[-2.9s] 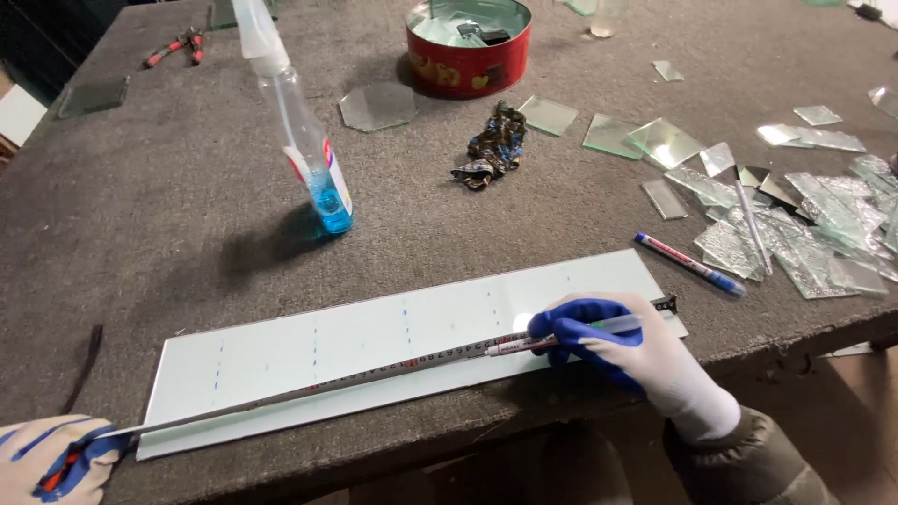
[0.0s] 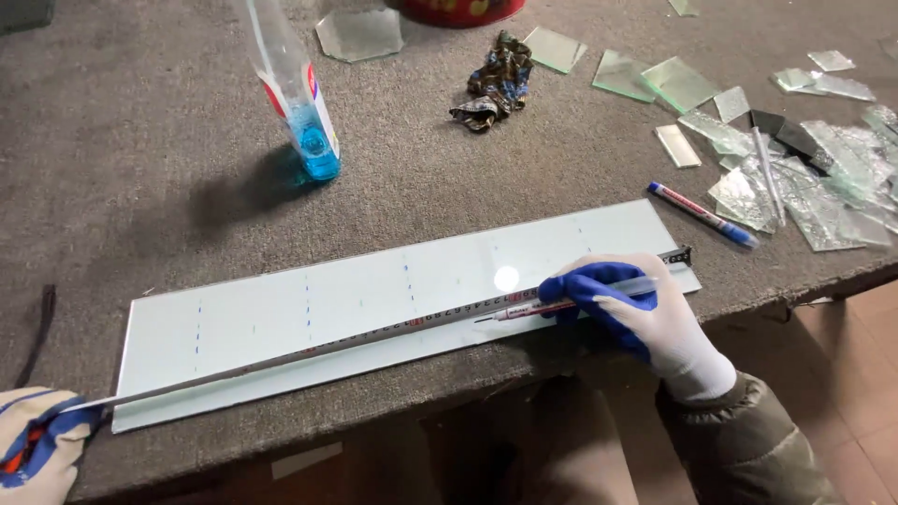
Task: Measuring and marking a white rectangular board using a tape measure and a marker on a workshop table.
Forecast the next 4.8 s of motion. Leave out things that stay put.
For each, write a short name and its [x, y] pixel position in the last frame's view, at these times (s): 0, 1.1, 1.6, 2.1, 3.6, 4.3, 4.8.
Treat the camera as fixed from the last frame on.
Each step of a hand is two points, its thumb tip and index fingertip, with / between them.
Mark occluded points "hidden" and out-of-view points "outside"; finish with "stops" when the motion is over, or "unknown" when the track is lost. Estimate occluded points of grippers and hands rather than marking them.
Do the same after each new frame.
tape measure: [379, 334] [379, 337] hidden hidden [386, 325] [378, 321] [317, 333]
white fine-tip marker pen: [564, 303] [559, 307] [515, 306] [544, 296] [458, 319] [416, 324] [348, 344]
left hand: [69, 417]/[73, 421] [82, 413]/[61, 449] unknown
right hand: [578, 293]/[554, 290] [567, 300]/[549, 293] [546, 294]/[539, 276] [570, 283]/[552, 269] [449, 319]/[439, 322] [421, 334]/[409, 314] [341, 352]/[333, 339]

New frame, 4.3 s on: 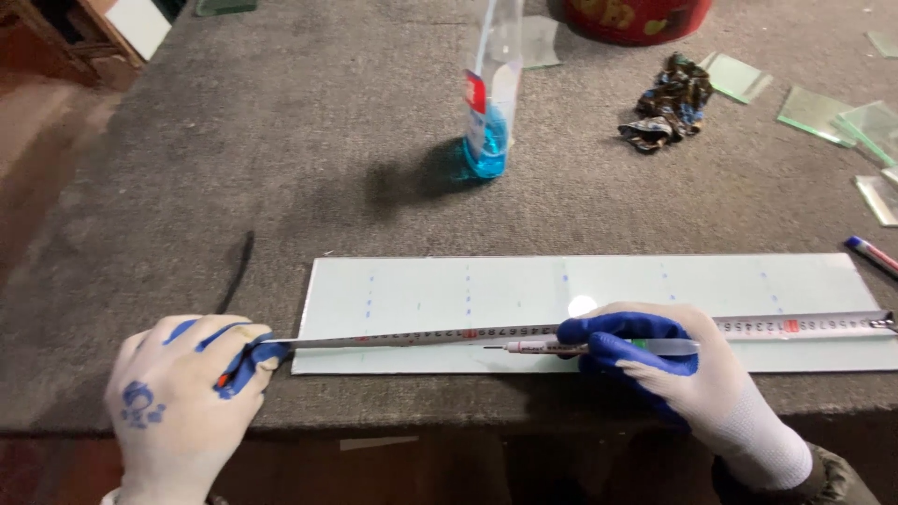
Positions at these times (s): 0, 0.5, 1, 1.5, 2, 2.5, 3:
tape measure: [519, 331] [468, 331] [468, 332] [470, 333] [472, 334] [528, 345] [535, 288]
white fine-tip marker pen: [589, 346] [518, 351] [517, 349] [517, 351] [519, 352] [617, 375] [855, 492]
left hand: [259, 354]/[262, 339] [266, 352]/[265, 342] [269, 352]/[266, 344] [267, 354]/[266, 342] [269, 356]/[268, 344] [270, 361]/[274, 343] [287, 302]/[289, 294]
right hand: [606, 359]/[573, 333] [515, 358]/[497, 342] [520, 364]/[503, 338] [516, 363]/[499, 343] [520, 363]/[502, 341] [640, 378]/[611, 353] [887, 477]/[824, 463]

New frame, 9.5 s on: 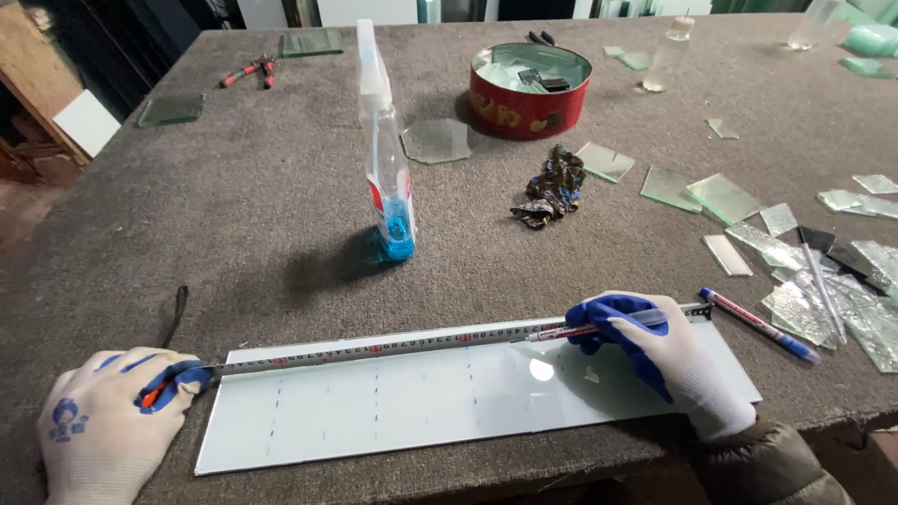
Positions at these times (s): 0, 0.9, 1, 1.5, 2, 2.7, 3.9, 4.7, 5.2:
tape measure: [442, 341] [443, 342] [443, 342] [442, 342] [454, 338] [448, 339] [456, 337] [394, 341] [390, 341]
white fine-tip marker pen: [589, 328] [590, 329] [590, 329] [591, 327] [527, 340] [504, 338] [504, 341] [408, 348] [411, 348]
left hand: [186, 381]/[195, 370] [188, 381]/[191, 365] [187, 381]/[191, 365] [188, 379]/[193, 368] [189, 380]/[198, 369] [194, 376]/[201, 366] [199, 378]/[203, 369] [205, 375]/[205, 369] [207, 375]/[203, 369]
right hand: [595, 312]/[573, 321] [595, 317]/[571, 323] [594, 318]/[571, 321] [597, 313]/[573, 319] [531, 330]/[510, 328] [499, 329]/[483, 333] [504, 336]/[486, 333] [401, 349]/[389, 338] [405, 353]/[392, 342]

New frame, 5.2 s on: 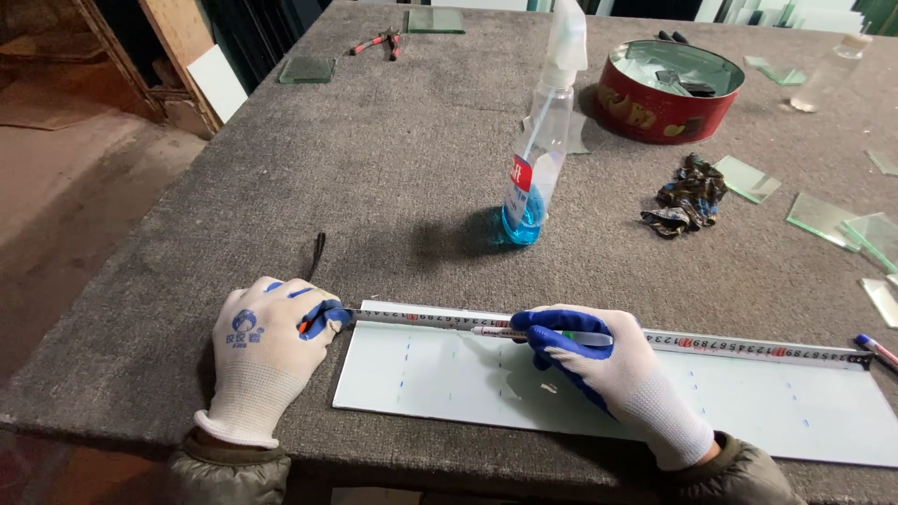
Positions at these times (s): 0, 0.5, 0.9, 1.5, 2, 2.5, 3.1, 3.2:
tape measure: [502, 324] [500, 325] [500, 325] [570, 334] [573, 336] [552, 343] [521, 356] [518, 356]
white fine-tip marker pen: [536, 335] [536, 337] [536, 338] [651, 348] outside outside outside outside
left hand: [334, 320]/[332, 315] [335, 319]/[333, 317] [335, 320]/[333, 315] [335, 321]/[334, 319] [327, 323]/[330, 316] [315, 327]/[320, 321] [273, 344]/[278, 329] [276, 345]/[279, 328]
right hand: [533, 339]/[515, 326] [532, 339]/[516, 325] [534, 342]/[518, 328] [659, 336]/[623, 333] outside outside outside outside

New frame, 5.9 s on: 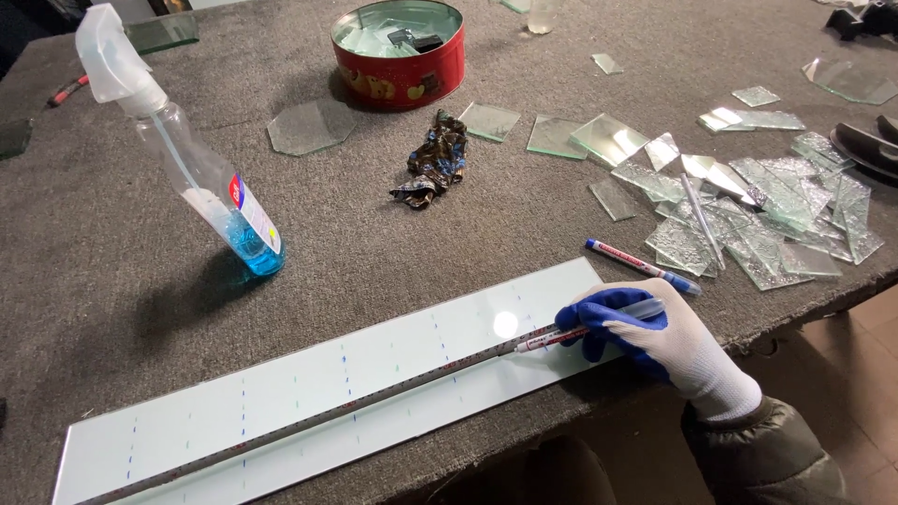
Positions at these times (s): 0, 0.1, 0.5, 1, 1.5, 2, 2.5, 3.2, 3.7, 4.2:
white fine-tip marker pen: [582, 330] [582, 331] [584, 331] [580, 329] [491, 373] [494, 372] [494, 374] [456, 392] [391, 407] [399, 402]
right hand: [575, 306]/[566, 326] [574, 308]/[565, 325] [578, 307]/[570, 324] [599, 323]/[563, 316] [502, 371]/[484, 359] [501, 371]/[485, 355] [500, 370]/[485, 362] [467, 395]/[454, 369] [396, 409]/[388, 388] [396, 394]/[389, 392]

